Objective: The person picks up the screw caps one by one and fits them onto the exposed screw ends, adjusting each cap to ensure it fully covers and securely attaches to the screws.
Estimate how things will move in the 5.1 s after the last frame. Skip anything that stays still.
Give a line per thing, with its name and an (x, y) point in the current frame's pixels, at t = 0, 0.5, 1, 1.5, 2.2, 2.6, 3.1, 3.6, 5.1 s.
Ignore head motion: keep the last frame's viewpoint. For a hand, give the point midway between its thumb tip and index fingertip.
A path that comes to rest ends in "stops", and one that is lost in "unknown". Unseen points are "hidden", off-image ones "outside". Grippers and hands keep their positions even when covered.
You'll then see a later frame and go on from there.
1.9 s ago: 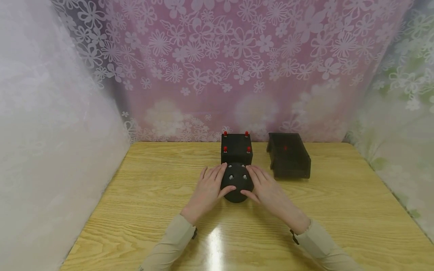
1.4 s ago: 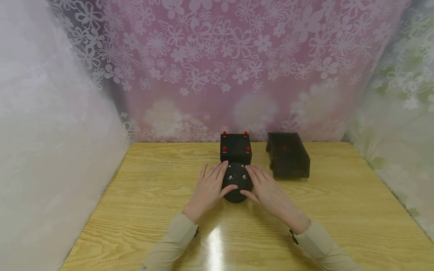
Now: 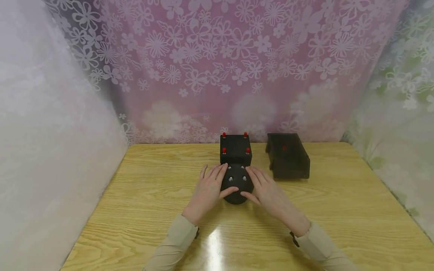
right hand: (248, 180) (260, 168) (281, 138) (277, 143) (278, 147) (281, 147) (282, 148) (281, 152) (288, 148)

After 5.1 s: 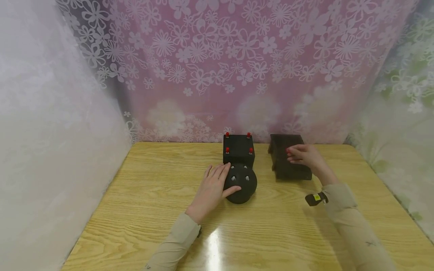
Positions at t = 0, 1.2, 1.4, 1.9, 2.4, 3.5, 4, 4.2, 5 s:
small red screw cap: (288, 151) (264, 158) (260, 158) (244, 158) (236, 162) (233, 165) stops
right hand: (291, 150) (269, 155) (263, 156) (249, 154) (239, 158) (236, 162) (236, 163) (236, 163) (239, 156)

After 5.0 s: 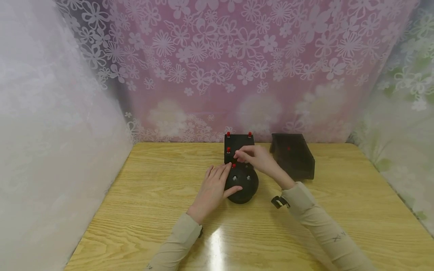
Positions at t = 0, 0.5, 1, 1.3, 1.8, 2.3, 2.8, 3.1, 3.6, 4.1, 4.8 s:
right hand: (240, 156) (254, 148) (279, 136) (288, 133) (290, 141) (292, 149) (294, 151) (294, 150) (288, 149) (287, 149) (291, 148)

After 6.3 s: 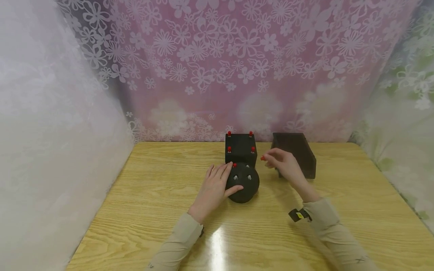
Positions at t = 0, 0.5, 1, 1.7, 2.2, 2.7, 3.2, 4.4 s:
small red screw cap: (262, 158) (253, 162) (249, 164) stops
right hand: (267, 156) (258, 159) (253, 161) (251, 161) (251, 160) (256, 156) (278, 139) (284, 149)

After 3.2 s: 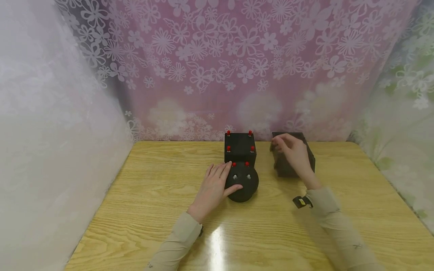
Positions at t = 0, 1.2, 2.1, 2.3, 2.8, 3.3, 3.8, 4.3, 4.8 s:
right hand: (277, 139) (283, 149) (284, 153) (284, 154) (286, 152) (286, 149) (290, 147) (291, 148) (285, 152)

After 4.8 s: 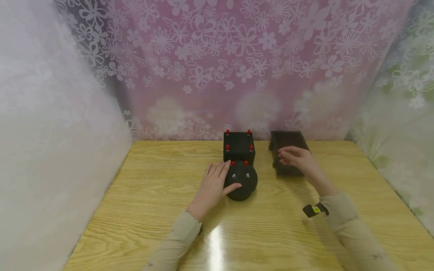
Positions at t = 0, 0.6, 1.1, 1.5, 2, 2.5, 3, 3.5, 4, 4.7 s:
small red screw cap: (279, 155) (271, 156) (260, 158) (251, 160) (241, 164) (235, 169) (234, 172) stops
right hand: (284, 151) (274, 154) (263, 155) (256, 156) (246, 163) (239, 168) (238, 172) (238, 174) (243, 166) (271, 146)

